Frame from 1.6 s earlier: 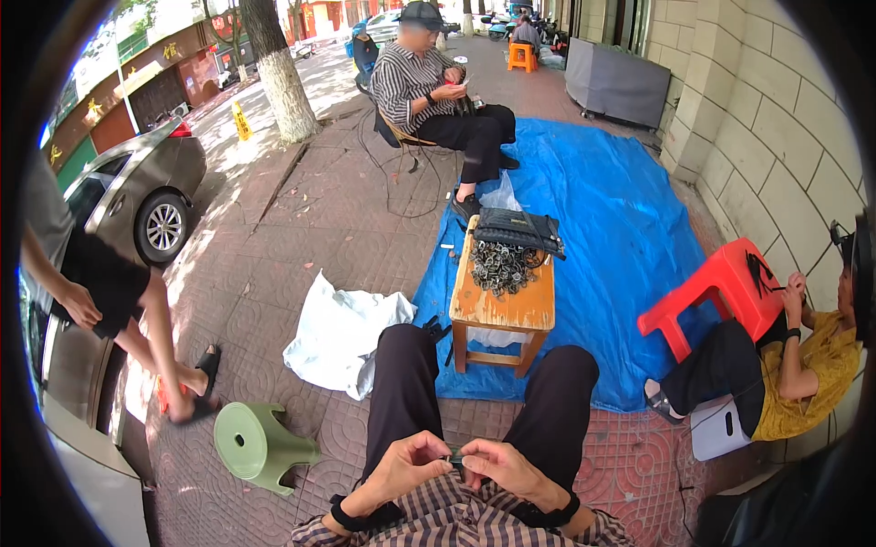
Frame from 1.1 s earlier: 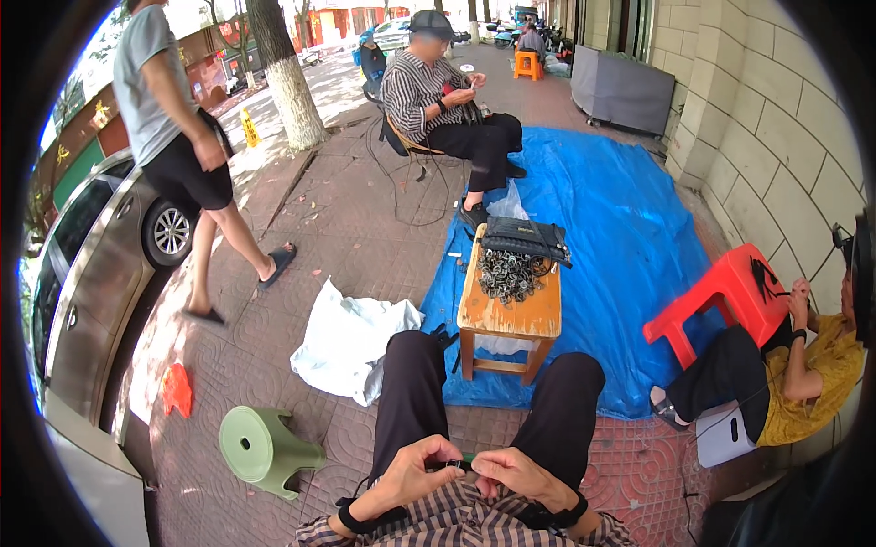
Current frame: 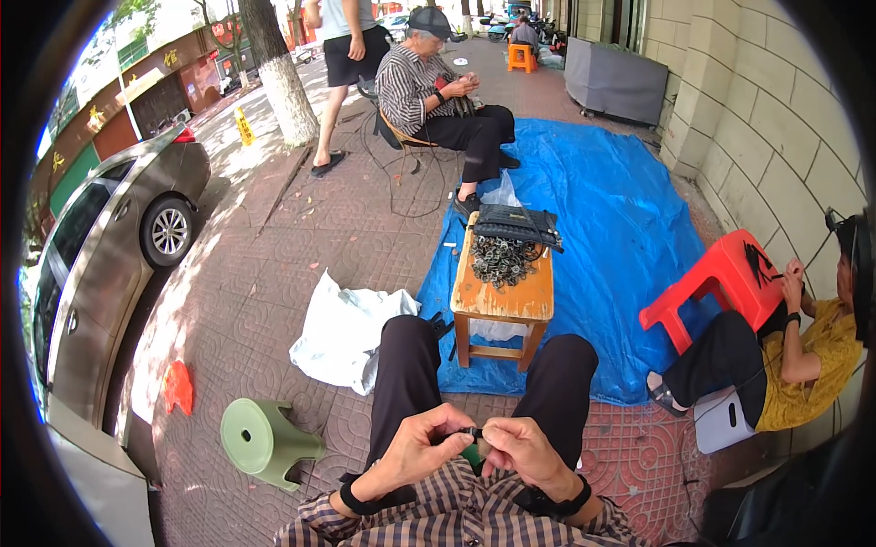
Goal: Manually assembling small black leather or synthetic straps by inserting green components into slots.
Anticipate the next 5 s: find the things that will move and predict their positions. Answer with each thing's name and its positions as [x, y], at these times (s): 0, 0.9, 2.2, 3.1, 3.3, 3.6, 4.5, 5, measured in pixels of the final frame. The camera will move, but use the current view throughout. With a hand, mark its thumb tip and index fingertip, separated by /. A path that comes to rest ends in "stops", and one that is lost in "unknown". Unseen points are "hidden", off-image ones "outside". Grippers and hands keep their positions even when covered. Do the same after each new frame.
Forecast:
left hand: [470, 438]/[473, 432] [476, 443]/[479, 433] [467, 436]/[460, 425] [473, 439]/[465, 427] [478, 438]/[469, 424] [470, 442]/[463, 429] [479, 459]/[470, 445] [471, 446]/[462, 433]
right hand: [489, 429]/[490, 453] [489, 436]/[485, 455] [474, 426]/[463, 444] [477, 429]/[473, 446] [480, 429]/[476, 442] [478, 438]/[475, 446] [480, 443]/[480, 424] [477, 444]/[478, 420]

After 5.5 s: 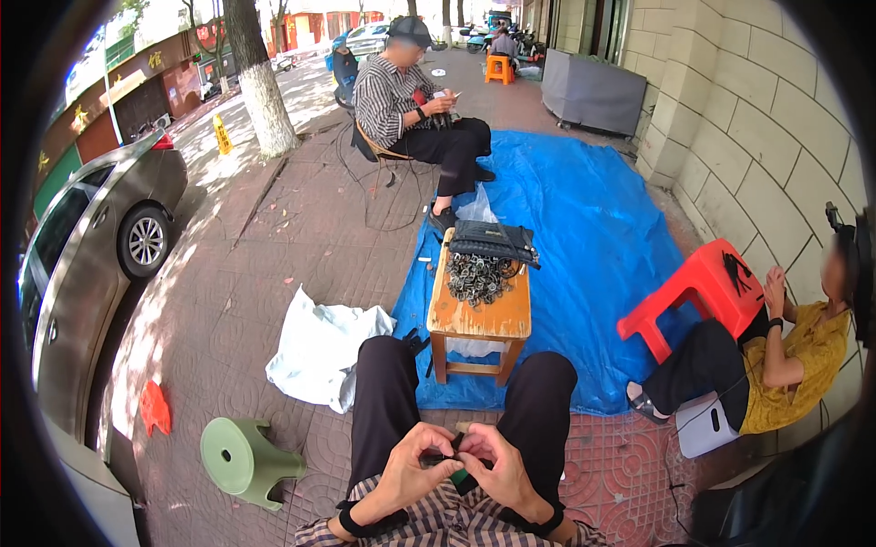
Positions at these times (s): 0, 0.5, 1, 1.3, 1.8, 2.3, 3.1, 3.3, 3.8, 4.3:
left hand: [462, 465]/[449, 455] [458, 466]/[445, 456] [449, 464]/[441, 453] [452, 468]/[441, 458] [454, 468]/[443, 463] [449, 461]/[440, 455] [448, 470]/[443, 460] [447, 470]/[439, 464] [450, 469]/[440, 473] [446, 466]/[443, 474]

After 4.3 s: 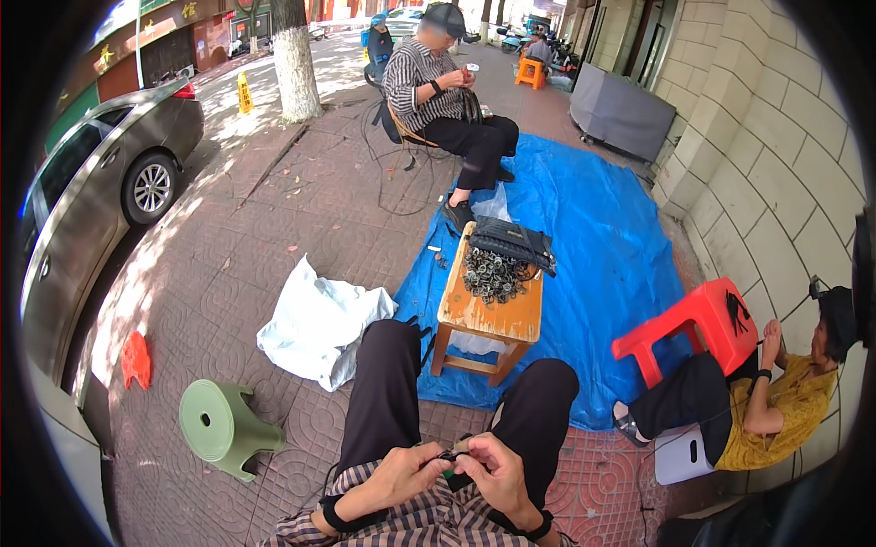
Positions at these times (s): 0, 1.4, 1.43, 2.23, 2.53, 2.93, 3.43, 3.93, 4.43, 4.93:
black strap with metal buckle: [449, 457] [458, 428] [457, 428] [450, 439] [455, 439] [447, 446] [448, 443] [446, 448] [452, 440] [462, 458]
left hand: [445, 462]/[440, 469] [450, 445]/[461, 453] [451, 443]/[463, 452] [443, 448]/[453, 447] [447, 450]/[459, 447] [437, 441]/[452, 441] [425, 434]/[429, 409] [443, 455]/[448, 444] [441, 446]/[441, 437] [452, 464]/[461, 454]
right hand: [461, 460]/[462, 449] [482, 435]/[481, 415] [482, 435]/[482, 415] [459, 460]/[473, 447] [465, 453]/[476, 438] [461, 456]/[470, 445] [461, 452]/[471, 441] [460, 455]/[468, 443] [489, 434]/[485, 427] [475, 435]/[474, 420]

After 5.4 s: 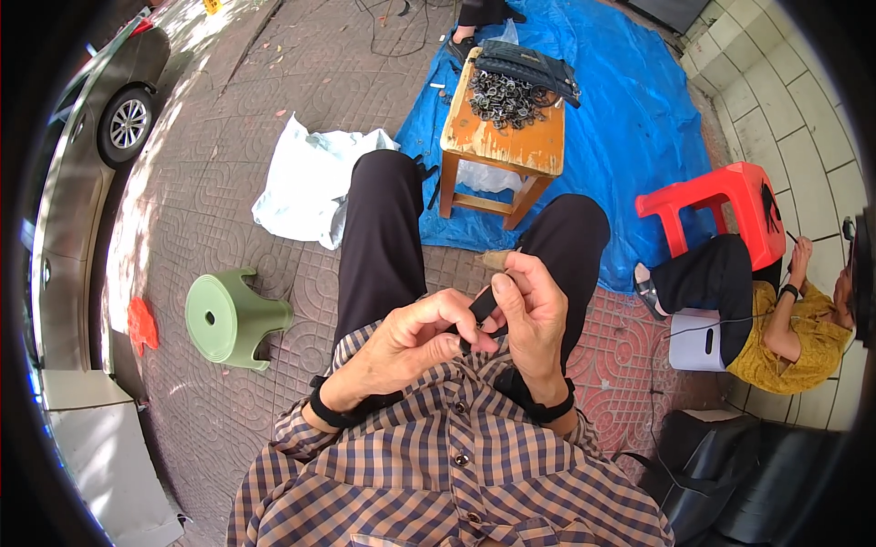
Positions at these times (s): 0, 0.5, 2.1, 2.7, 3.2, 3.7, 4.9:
black strap with metal buckle: [478, 312] [477, 312] [464, 317] [462, 316] [462, 325] [457, 320] [477, 302]
left hand: [465, 344]/[474, 338] [462, 348]/[474, 342] [459, 328]/[454, 304] [451, 322]/[452, 304] [451, 326]/[468, 322] [441, 300]/[459, 307] [456, 317]/[471, 319]
right hand: [500, 278]/[497, 264] [503, 278]/[502, 260] [485, 293]/[482, 279] [478, 295]/[476, 281] [487, 288]/[482, 279] [484, 294]/[480, 279] [502, 275]/[502, 258]

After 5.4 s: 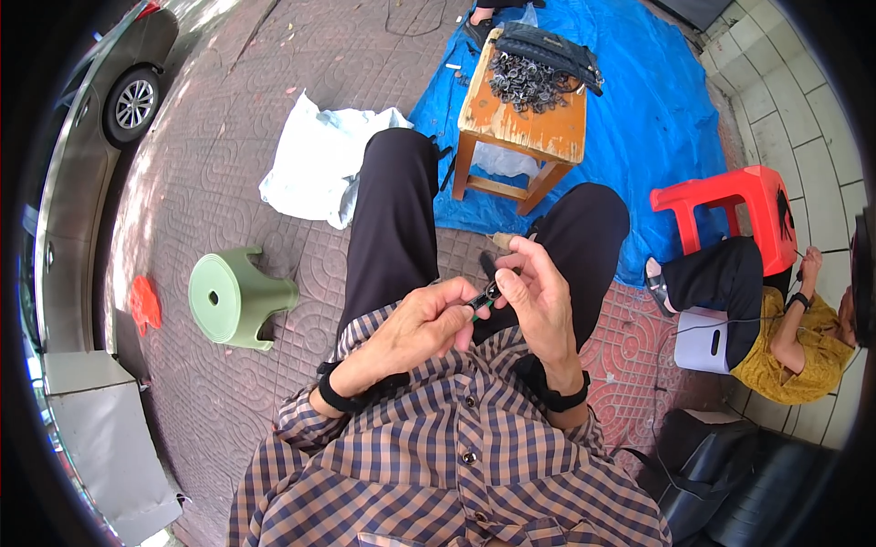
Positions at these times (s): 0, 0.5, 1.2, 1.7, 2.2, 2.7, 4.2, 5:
black strap with metal buckle: [487, 293] [492, 281] [656, 210] [647, 236] hidden hidden [596, 214] [374, 360]
black strap with metal buckle: hidden hidden hidden [402, 146] [405, 163] [420, 170] [416, 162] [445, 99]
black strap: hidden hidden hidden hidden hidden [425, 170] [422, 152] [457, 102]
left hand: [470, 306]/[484, 314] [468, 301]/[489, 278] [379, 180]/[399, 174] [388, 175]/[394, 175] [422, 180]/[408, 175] [417, 178]/[413, 179] [410, 174]/[424, 192] [449, 116]/[455, 121]
right hand: [500, 275]/[505, 244] [505, 274]/[492, 250] [642, 214]/[624, 205] [643, 233]/[634, 235] [671, 272]/[654, 274] [678, 266]/[650, 274] [591, 213]/[578, 220] [343, 372]/[326, 344]

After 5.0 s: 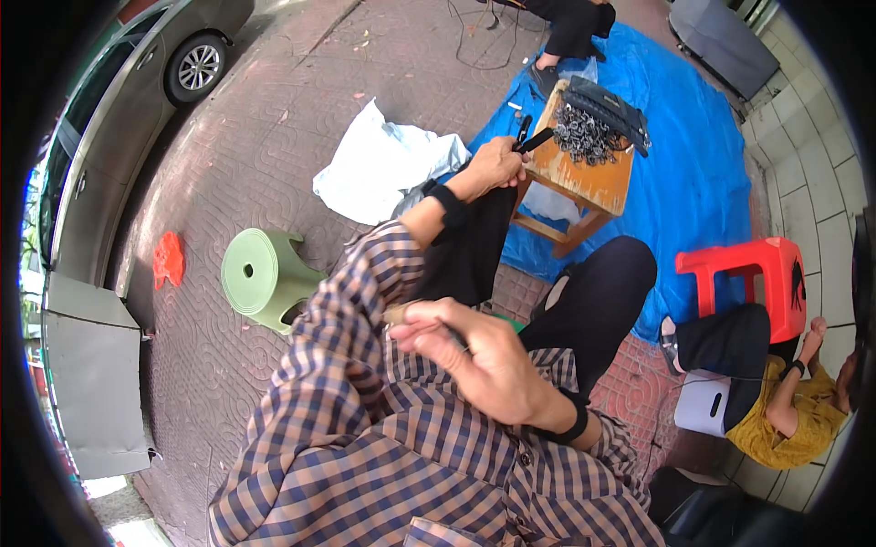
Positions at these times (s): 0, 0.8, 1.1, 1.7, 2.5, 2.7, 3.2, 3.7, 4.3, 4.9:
black strap with metal buckle: [449, 335] [441, 282] [438, 262] [570, 287] [606, 288] [601, 292] [616, 302] [611, 293] [593, 306] [578, 294]
black strap with metal buckle: [521, 137] [507, 148] [507, 144] [505, 266] [542, 295] [537, 300] [536, 281] [541, 288] [538, 301] [526, 292]
black strap: [534, 142] [523, 155] [524, 152] [522, 268] [588, 275] [583, 285] [600, 290] [590, 288] [575, 301] [562, 290]
left hand: [524, 154]/[528, 158] [501, 167]/[505, 170] [512, 155]/[517, 164] [503, 286]/[514, 288] [541, 303]/[544, 330] [545, 317]/[544, 308] [535, 290]/[542, 273] [553, 304]/[557, 289] [551, 314]/[549, 301] [531, 299]/[532, 291]
right hand: [420, 340]/[407, 314] [392, 338]/[394, 319] [414, 297]/[428, 277] [558, 274]/[550, 272] [584, 277]/[569, 274] [567, 278]/[559, 281] [579, 279]/[580, 270] [575, 286]/[572, 272] [562, 304]/[554, 282] [546, 294]/[545, 278]

